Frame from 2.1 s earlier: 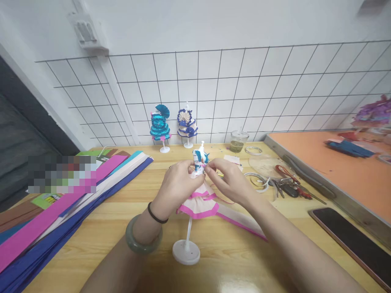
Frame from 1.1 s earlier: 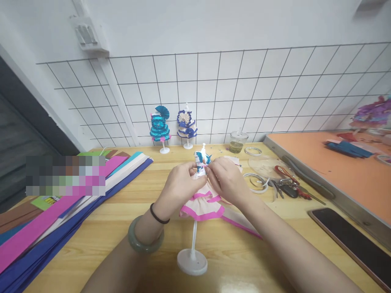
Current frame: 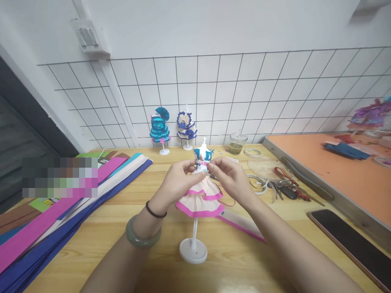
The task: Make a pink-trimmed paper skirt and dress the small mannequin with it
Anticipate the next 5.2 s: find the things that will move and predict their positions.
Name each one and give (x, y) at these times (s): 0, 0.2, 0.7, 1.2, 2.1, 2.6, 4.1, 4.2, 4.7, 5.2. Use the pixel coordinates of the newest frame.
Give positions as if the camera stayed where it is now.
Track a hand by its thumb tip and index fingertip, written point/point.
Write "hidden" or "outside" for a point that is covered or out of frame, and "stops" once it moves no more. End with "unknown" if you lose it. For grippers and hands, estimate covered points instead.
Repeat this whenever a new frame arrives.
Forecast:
small white mannequin with pink-trimmed skirt: (200, 197) (201, 197) (199, 199) (202, 188) (203, 191) (197, 190) (193, 192) (194, 192) (194, 198) (195, 210)
small blue paper scrap: hidden hidden (211, 164) (213, 164) (206, 169) (212, 163) (203, 169) (204, 169) (206, 169) (209, 170)
left hand: (208, 173)/(208, 166) (207, 171)/(209, 164) (200, 173)/(205, 167) (199, 167)/(204, 162) (208, 177)/(206, 172) (202, 173)/(202, 173) (200, 172)/(201, 171) (202, 173)/(202, 171) (203, 174)/(204, 176) (195, 180)/(197, 181)
right hand: (208, 165)/(209, 172) (213, 161)/(213, 167) (216, 159)/(216, 166) (220, 159)/(218, 166) (208, 167)/(211, 173) (220, 159)/(221, 166) (207, 166)/(203, 176) (205, 169)/(203, 175) (207, 170)/(207, 177) (217, 168)/(216, 175)

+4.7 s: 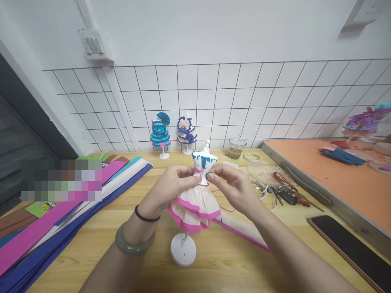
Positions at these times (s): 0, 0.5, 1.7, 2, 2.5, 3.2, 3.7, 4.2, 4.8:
small white mannequin with pink-trimmed skirt: (195, 203) (197, 216) (146, 216) (149, 216) (155, 210) (172, 207) (189, 228) (191, 237) (195, 208)
small blue paper scrap: (207, 175) (210, 175) (206, 178) (207, 173) (208, 167) (210, 160) hidden hidden hidden
left hand: (204, 179)/(205, 181) (196, 185)/(198, 186) (140, 173)/(141, 178) (143, 173)/(143, 176) (150, 176)/(155, 177) (165, 181)/(175, 175) (189, 194)/(203, 173) (194, 196)/(208, 182) (202, 189)/(206, 178)
right hand: (208, 176)/(208, 182) (217, 174)/(217, 180) (209, 183)/(209, 176) (232, 156)/(232, 157) (209, 156)/(209, 155) (217, 151)/(218, 158) (211, 145)/(197, 142) (190, 145)/(190, 157) (187, 134)/(201, 145)

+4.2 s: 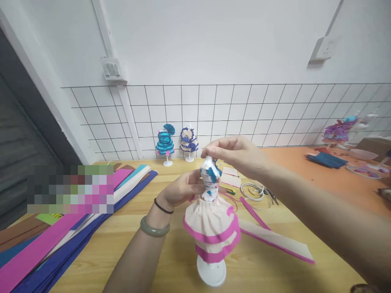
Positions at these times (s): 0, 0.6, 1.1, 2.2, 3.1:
small white mannequin with pink-trimmed skirt: (211, 218) (211, 199) (199, 184) (196, 188) (186, 177)
left hand: (210, 189)/(218, 179) (215, 184)/(216, 176) (202, 169)/(201, 166) (202, 173)/(202, 166) (191, 168)/(186, 163)
right hand: (208, 149)/(206, 158) (204, 142)/(211, 150) (223, 133)/(215, 138) (197, 147)/(193, 155) (202, 163)/(196, 164)

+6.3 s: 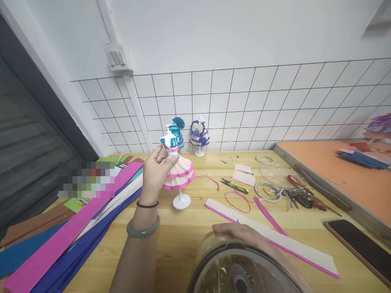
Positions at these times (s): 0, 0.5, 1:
lidded glass cup of tea: (241, 267) (242, 258) (242, 252)

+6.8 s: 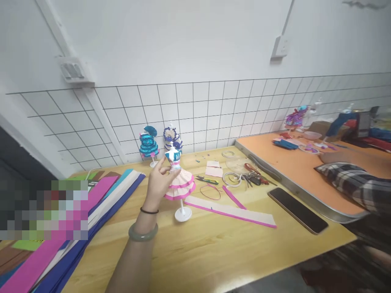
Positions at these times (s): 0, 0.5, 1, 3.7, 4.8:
small white mannequin with pink-trimmed skirt: (179, 181) (161, 174) (149, 171) (170, 193) (167, 198)
long beige paper strip with pink trim: (227, 211) (227, 211) (227, 211) (227, 211) (219, 209)
left hand: (179, 169)/(163, 156) (161, 164)/(144, 154) (148, 163)/(130, 153) (170, 183)/(155, 170) (167, 191)/(152, 175)

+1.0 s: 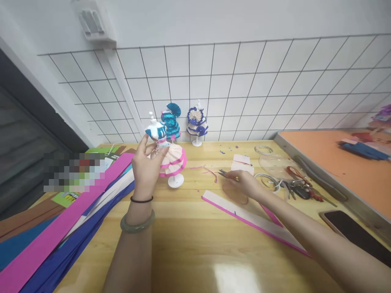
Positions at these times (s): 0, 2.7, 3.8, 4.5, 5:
small white mannequin with pink-trimmed skirt: (168, 158) (190, 189) (186, 195) (187, 195) (194, 183)
long beige paper strip with pink trim: (254, 221) (254, 221) (247, 220) (254, 234) (252, 212)
left hand: (168, 148)/(148, 133) (192, 178)/(175, 158) (187, 188)/(171, 164) (193, 190)/(177, 163) (204, 173)/(198, 160)

